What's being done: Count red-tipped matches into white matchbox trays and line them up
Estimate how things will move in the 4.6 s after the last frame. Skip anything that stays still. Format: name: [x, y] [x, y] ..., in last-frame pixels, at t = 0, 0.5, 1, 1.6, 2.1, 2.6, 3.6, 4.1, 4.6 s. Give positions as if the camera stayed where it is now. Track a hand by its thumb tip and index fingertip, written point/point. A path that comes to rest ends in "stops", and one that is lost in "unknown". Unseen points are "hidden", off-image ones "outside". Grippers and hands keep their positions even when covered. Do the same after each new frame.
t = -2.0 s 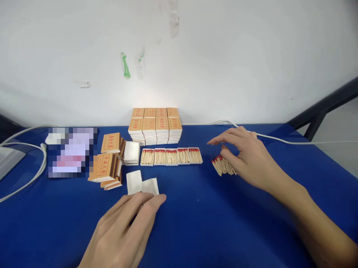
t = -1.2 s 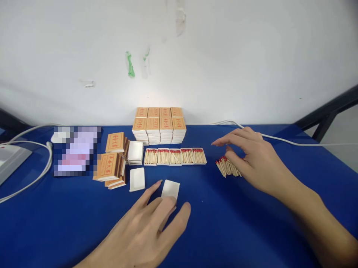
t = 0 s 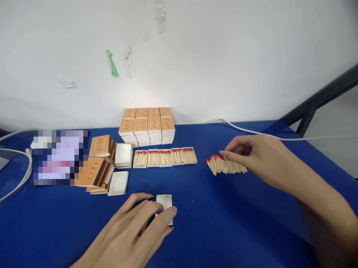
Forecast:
red-tipped match: hidden hidden [201, 177] [195, 185] stops
red-tipped match: hidden hidden hidden hidden hidden [204, 176] [199, 183] [199, 183] hidden
left hand: [155, 221]/[178, 219] [158, 219]/[162, 194] [157, 219]/[163, 198] [161, 220]/[166, 194] [161, 219]/[166, 194] [162, 220]/[166, 195] [161, 219]/[167, 196] [163, 219]/[165, 194] [163, 218]/[165, 193]
right hand: [221, 150]/[226, 156] [213, 159]/[216, 168] [202, 172]/[210, 184] [216, 161]/[217, 169] [216, 162]/[219, 174] [208, 174]/[213, 184] [203, 177]/[213, 188] [202, 175]/[210, 187] [200, 174]/[204, 187]

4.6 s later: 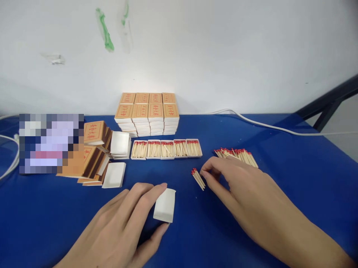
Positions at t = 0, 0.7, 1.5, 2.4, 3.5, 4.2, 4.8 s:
red-tipped match: hidden hidden hidden [229, 156] [208, 175] stops
right hand: [204, 169]/[208, 182] [199, 171]/[211, 186] [221, 154]/[228, 163] [238, 152]/[236, 160] [207, 169]/[213, 179] [202, 168]/[213, 181] [214, 167]/[218, 175]

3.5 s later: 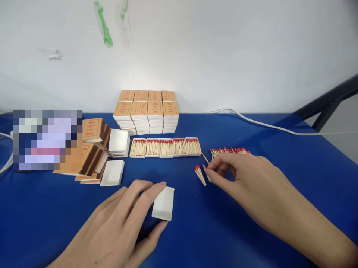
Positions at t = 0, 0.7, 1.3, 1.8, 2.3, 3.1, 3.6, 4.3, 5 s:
red-tipped match: [206, 160] [206, 160] [208, 164] [209, 168] [211, 173] [211, 173] [211, 173] [211, 173] hidden
right hand: [205, 168]/[212, 177] [201, 167]/[212, 180] [213, 166]/[217, 173] [208, 172]/[215, 183] [216, 162]/[221, 167] [220, 155]/[223, 160] unknown

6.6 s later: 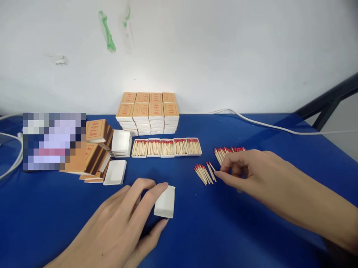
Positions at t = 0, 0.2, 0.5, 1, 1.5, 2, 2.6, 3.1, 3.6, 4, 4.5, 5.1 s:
red-tipped match: hidden hidden hidden [215, 155] [214, 159] [209, 171] [207, 170] [208, 171] hidden hidden hidden hidden
right hand: [216, 169]/[229, 179] [215, 165]/[224, 176] [213, 159]/[218, 169] [218, 156]/[221, 161] [218, 160]/[221, 166] [209, 167]/[216, 179] [207, 166]/[215, 180] [205, 168]/[216, 181] [217, 155]/[223, 161] [223, 158]/[227, 164] [221, 157]/[229, 167] [216, 162]/[222, 171]

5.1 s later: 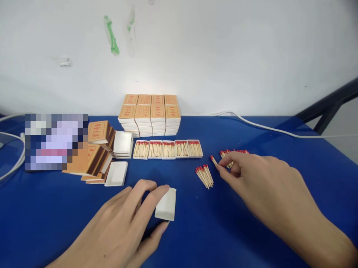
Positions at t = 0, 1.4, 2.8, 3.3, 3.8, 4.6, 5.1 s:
red-tipped match: hidden hidden [212, 162] [212, 162] [212, 162] [212, 169] [214, 176]
right hand: [217, 164]/[223, 173] [228, 156]/[236, 170] [209, 171]/[217, 180] [218, 164]/[221, 173] [216, 164]/[230, 166] [212, 171]/[217, 178] [221, 162]/[224, 167]

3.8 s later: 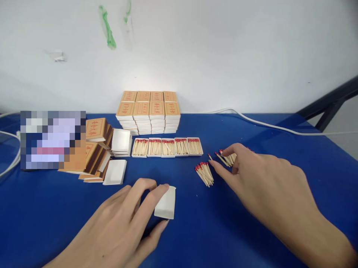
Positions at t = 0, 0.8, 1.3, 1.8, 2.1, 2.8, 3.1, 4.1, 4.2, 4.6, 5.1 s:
red-tipped match: [212, 160] [213, 167] [214, 174] [214, 174] [214, 174] hidden hidden hidden hidden hidden hidden
red-tipped match: hidden hidden hidden hidden [220, 157] [213, 170] hidden hidden hidden hidden hidden
red-tipped match: hidden hidden hidden hidden hidden hidden hidden hidden hidden [220, 163] [214, 169]
right hand: [217, 162]/[230, 164] [212, 169]/[218, 176] [222, 160]/[224, 165] [229, 157]/[232, 165] [228, 160]/[232, 167] [211, 165]/[223, 180] [219, 157]/[225, 165] [228, 158]/[234, 166] [227, 158]/[236, 166] [217, 158]/[223, 165] [210, 165]/[218, 178]

